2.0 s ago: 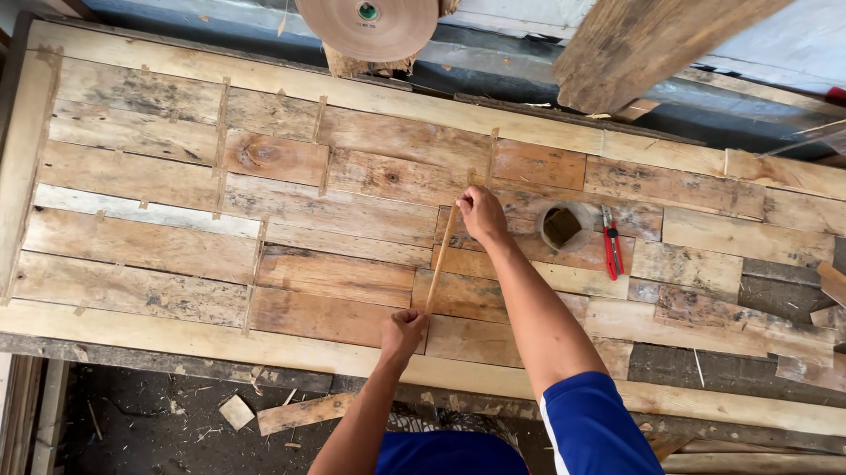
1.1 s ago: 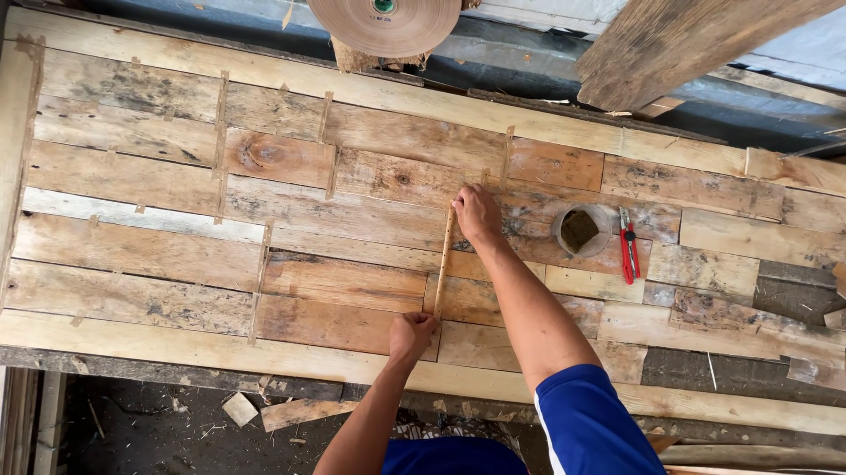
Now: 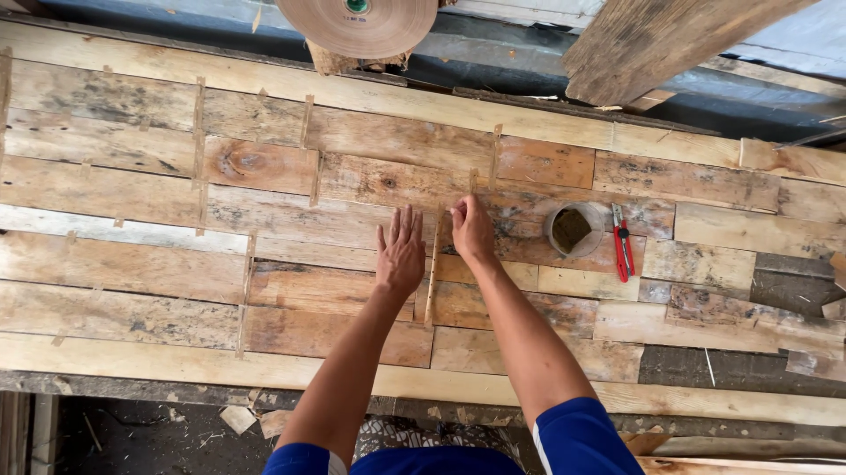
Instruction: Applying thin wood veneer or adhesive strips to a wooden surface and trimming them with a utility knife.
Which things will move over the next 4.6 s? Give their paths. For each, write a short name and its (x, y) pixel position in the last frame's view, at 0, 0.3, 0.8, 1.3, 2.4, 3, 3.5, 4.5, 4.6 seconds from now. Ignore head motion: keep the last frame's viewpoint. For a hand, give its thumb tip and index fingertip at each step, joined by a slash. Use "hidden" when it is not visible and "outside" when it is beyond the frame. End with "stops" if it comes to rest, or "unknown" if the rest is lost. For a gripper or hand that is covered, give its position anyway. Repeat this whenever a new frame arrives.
right hand: (453, 208)/(460, 205) (449, 211)/(458, 210) (447, 211)/(458, 211) (446, 210)/(458, 212) (436, 218)/(460, 212) (442, 225)/(460, 224) (437, 229)/(463, 228) (433, 241)/(460, 224) (433, 242)/(459, 224)

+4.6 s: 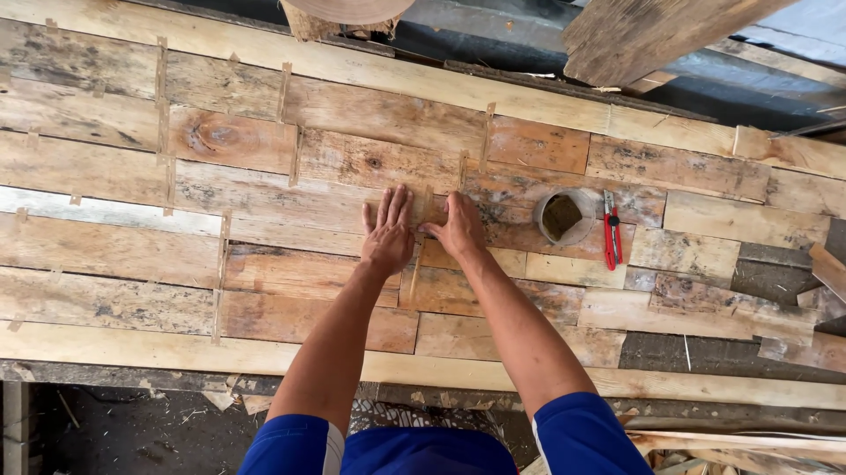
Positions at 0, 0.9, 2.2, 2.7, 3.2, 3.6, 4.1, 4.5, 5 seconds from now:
long brown paper tape strip: (422, 245) (419, 242) (425, 238) (425, 244) (427, 245) (426, 243) (428, 241) (425, 225) (425, 225)
left hand: (411, 230)/(407, 191) (411, 230)/(405, 189) (415, 280)/(405, 290) (421, 296)/(415, 304) (419, 295)/(413, 302) (418, 293)/(410, 300) (428, 293)/(421, 298) (460, 318)/(454, 317) (405, 303)/(402, 304)
right hand: (419, 227)/(447, 209) (419, 236)/(444, 209) (418, 246)/(443, 207) (419, 247)/(443, 209) (419, 259)/(440, 208) (415, 273)/(436, 208) stops

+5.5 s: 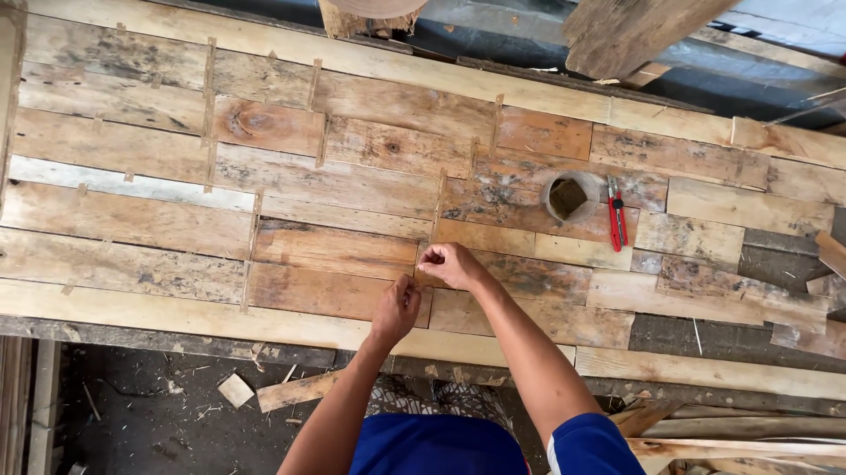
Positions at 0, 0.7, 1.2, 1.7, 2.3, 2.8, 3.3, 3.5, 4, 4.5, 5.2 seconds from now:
short brown paper tape piece: (415, 270) (418, 274) (418, 255) (417, 249) (416, 250) (421, 248) (418, 253) stops
left hand: (418, 290)/(414, 287) (416, 282)/(414, 283) (418, 270)/(418, 270) (416, 260)/(402, 260) (416, 261)/(401, 262) (418, 262)/(403, 264) (416, 261)/(403, 263) (413, 263)/(399, 264) (398, 263)/(404, 243) (401, 264)/(406, 243) (408, 261)/(408, 250)
right hand: (420, 266)/(424, 266) (425, 263)/(430, 261) (424, 241)/(428, 242) (416, 230)/(422, 230) (417, 231)/(423, 230) (421, 234)/(437, 231) (412, 246)/(432, 228) (412, 249)/(433, 230) (415, 252)/(428, 226) (412, 266)/(426, 230) (449, 235)/(460, 224)

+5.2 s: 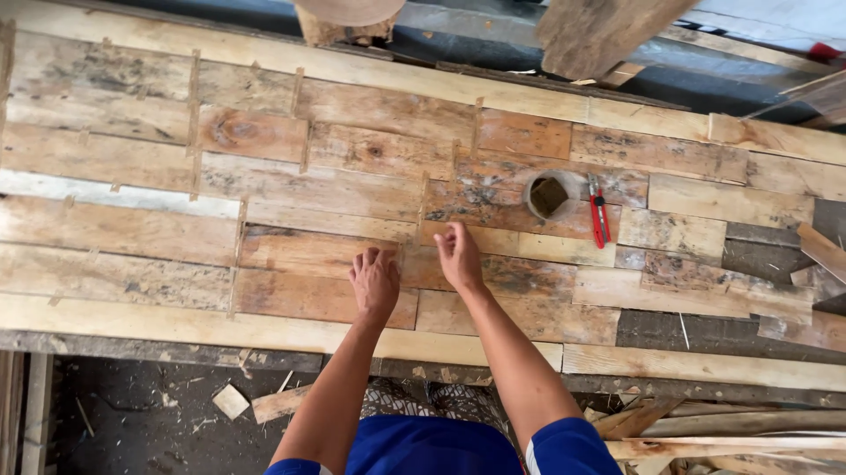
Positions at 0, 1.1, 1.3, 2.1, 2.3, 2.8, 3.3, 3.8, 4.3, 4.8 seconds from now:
plastic cup with sponge: (550, 197) (480, 208) (481, 205) (470, 205) stops
left hand: (393, 265)/(392, 253) (387, 271)/(390, 260) (385, 280)/(390, 262) (382, 282)/(393, 270) (381, 281)/(392, 265) (384, 280)/(382, 267) (380, 280)/(390, 266) (386, 280)/(389, 256) stops
right hand: (433, 238)/(443, 226) (457, 233)/(472, 219) (452, 229)/(471, 216) (401, 296)/(405, 279) (401, 297)/(402, 278) (394, 276)/(397, 256) (399, 263)/(402, 244) (410, 291)/(402, 265) (418, 265)/(420, 245) (399, 264)/(416, 244)

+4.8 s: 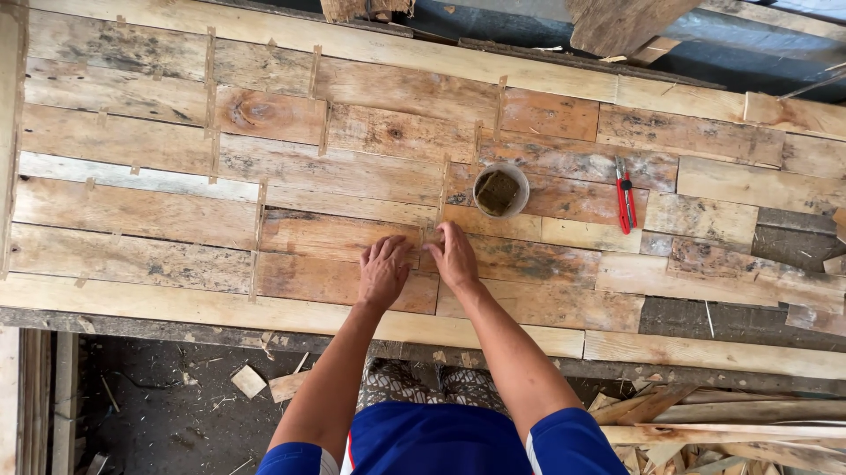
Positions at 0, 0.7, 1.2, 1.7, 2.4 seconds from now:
left hand: (408, 267)/(409, 243) (403, 271)/(408, 244) (398, 270)/(402, 238) (374, 248)/(373, 237) (371, 246)/(363, 209)
right hand: (419, 249)/(437, 229) (415, 258)/(436, 225) (418, 219)/(428, 207) (368, 223)/(384, 184) (370, 222)/(383, 184)

